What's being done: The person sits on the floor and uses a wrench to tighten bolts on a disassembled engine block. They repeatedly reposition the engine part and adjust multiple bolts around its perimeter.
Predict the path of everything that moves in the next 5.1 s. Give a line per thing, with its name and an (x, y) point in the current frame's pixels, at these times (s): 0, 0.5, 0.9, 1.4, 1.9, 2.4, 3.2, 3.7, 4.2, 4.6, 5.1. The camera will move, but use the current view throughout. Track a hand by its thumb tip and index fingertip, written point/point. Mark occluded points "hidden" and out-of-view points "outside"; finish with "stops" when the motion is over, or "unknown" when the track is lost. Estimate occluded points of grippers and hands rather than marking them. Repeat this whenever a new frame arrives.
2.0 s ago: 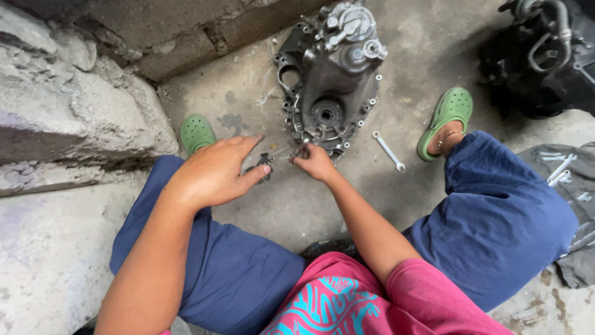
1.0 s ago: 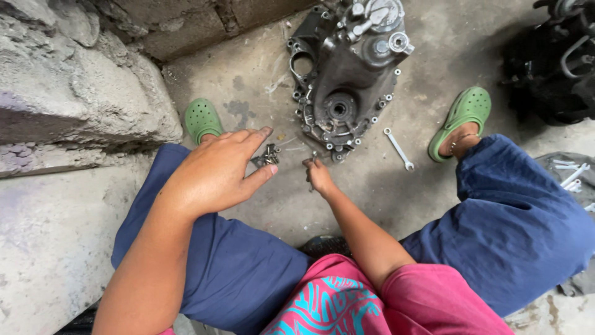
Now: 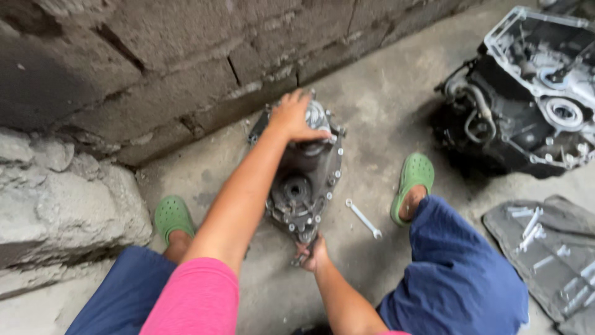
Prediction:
grey metal gearbox housing: (299, 167) (299, 170) (298, 171) (296, 163) (294, 154) stops
silver combination wrench: (302, 256) (310, 255) (323, 259) (317, 244) (311, 229) (290, 212) (307, 229) (295, 220) (317, 219) (293, 222) (325, 196)
left hand: (333, 140)/(313, 86) (325, 159)/(315, 105) (315, 160)/(294, 111) (314, 142)/(274, 98) (249, 218)/(228, 189) (248, 243)/(232, 215) (250, 249)/(240, 218) stops
right hand: (315, 221)/(299, 230) (318, 223)/(300, 234) (326, 219)/(314, 236) (344, 196)/(335, 216) (316, 207)/(308, 214) (303, 198)/(290, 199) (308, 208)/(306, 211) (303, 203)/(295, 208) (312, 197)/(309, 201) (305, 207)/(295, 210) (317, 194)/(324, 196)

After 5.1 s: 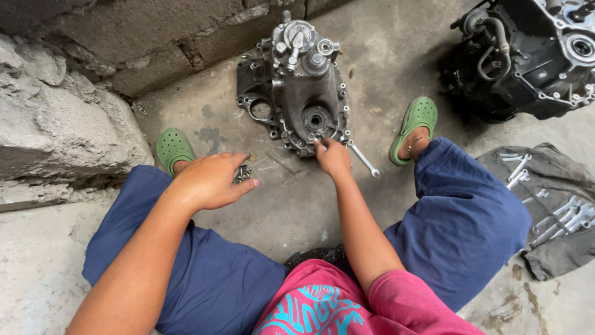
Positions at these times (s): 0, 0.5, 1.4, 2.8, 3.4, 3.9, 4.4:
silver combination wrench: (323, 144) (289, 170) (292, 168) (292, 173) (285, 165) (319, 156) (285, 163)
right hand: (316, 142)/(322, 144) (300, 154)/(287, 161) (303, 153)/(291, 158) (299, 160)/(292, 164) (295, 154)/(277, 158) (315, 144)/(318, 146) (296, 152)/(284, 154)

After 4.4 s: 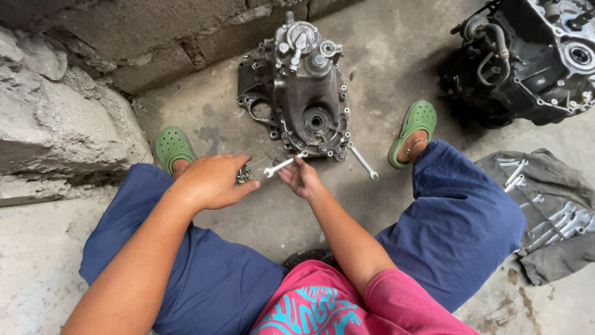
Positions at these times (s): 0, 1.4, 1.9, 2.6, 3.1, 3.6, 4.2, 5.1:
silver combination wrench: (284, 164) (323, 154) (312, 153) hidden hidden hidden hidden (269, 176)
left hand: (256, 186)/(247, 157) (259, 187)/(249, 161) (263, 188)/(251, 161) (265, 187)/(251, 165) (261, 189)/(248, 166) (258, 191)/(247, 164) (258, 190)/(247, 164) (238, 190)/(224, 162)
right hand: (295, 152)/(284, 155) (320, 156)/(328, 153) (305, 154)/(315, 155) (309, 160)/(320, 147) (309, 158)/(321, 151) (310, 158)/(319, 149) (313, 155)/(321, 147) (260, 188)/(269, 181)

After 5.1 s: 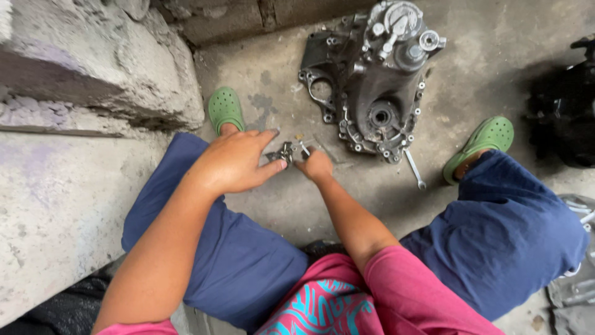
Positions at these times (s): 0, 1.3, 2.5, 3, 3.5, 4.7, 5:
silver combination wrench: (305, 151) (312, 114) (314, 132) (329, 138) (313, 129) (318, 125) (310, 117)
left hand: (281, 163)/(273, 132) (285, 167)/(277, 133) (289, 166)/(280, 130) (291, 167)/(285, 132) (291, 167)/(282, 134) (293, 168)/(285, 135) (291, 165)/(280, 136)
right hand: (294, 161)/(304, 156) (326, 109)/(318, 106) (323, 122)/(314, 126) (333, 127)/(334, 128) (320, 120)/(308, 120) (325, 117)/(311, 115) (317, 111)/(304, 107)

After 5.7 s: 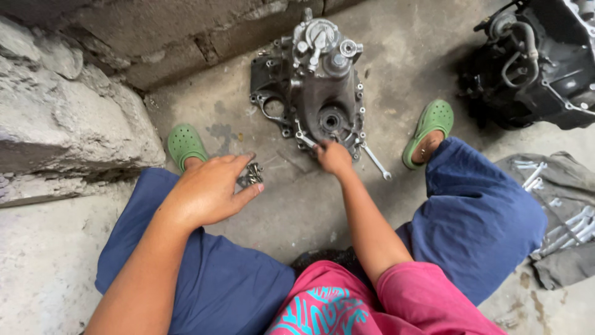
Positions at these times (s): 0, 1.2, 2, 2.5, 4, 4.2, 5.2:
grey metal gearbox housing: (314, 88) (314, 88) (314, 88) (314, 88) (305, 102) (304, 101) (291, 109)
silver combination wrench: (310, 142) (279, 127) (281, 152) (272, 143) (352, 159) (354, 154) (300, 168)
left hand: (257, 192)/(247, 160) (263, 186)/(246, 160) (259, 187)/(248, 157) (259, 182)/(247, 156) (303, 42)/(273, 32) (297, 36)/(271, 32) (282, 77)/(236, 49)
right hand: (314, 148)/(319, 147) (288, 121)/(274, 119) (284, 142)/(282, 144) (281, 135)/(278, 134) (344, 143)/(350, 153) (342, 139)/(349, 150) (314, 148)/(311, 150)

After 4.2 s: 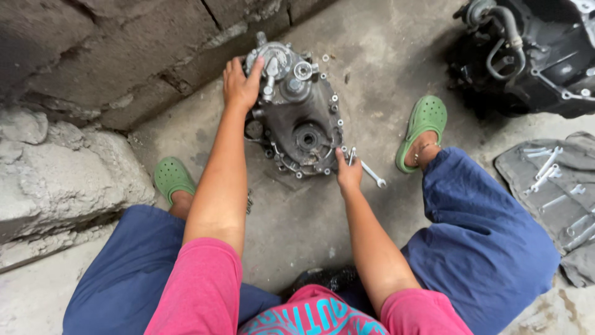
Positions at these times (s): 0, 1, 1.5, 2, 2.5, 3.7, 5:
grey metal gearbox housing: (291, 112) (277, 123) (283, 125) stops
silver combination wrench: (351, 157) (297, 178) (270, 189) (268, 176) (305, 168) (291, 184) (299, 179)
left hand: (270, 51)/(245, 50) (261, 95)/(211, 73) (286, 122)/(247, 68) (284, 123)/(246, 72) (244, 80)/(222, 66) (241, 84)/(223, 72) (239, 84)/(223, 73)
right hand: (336, 144)/(346, 153) (308, 157)/(305, 160) (282, 172)/(271, 171) (286, 166)/(275, 161) (299, 167)/(307, 166) (291, 178)/(282, 181) (293, 166)/(292, 170)

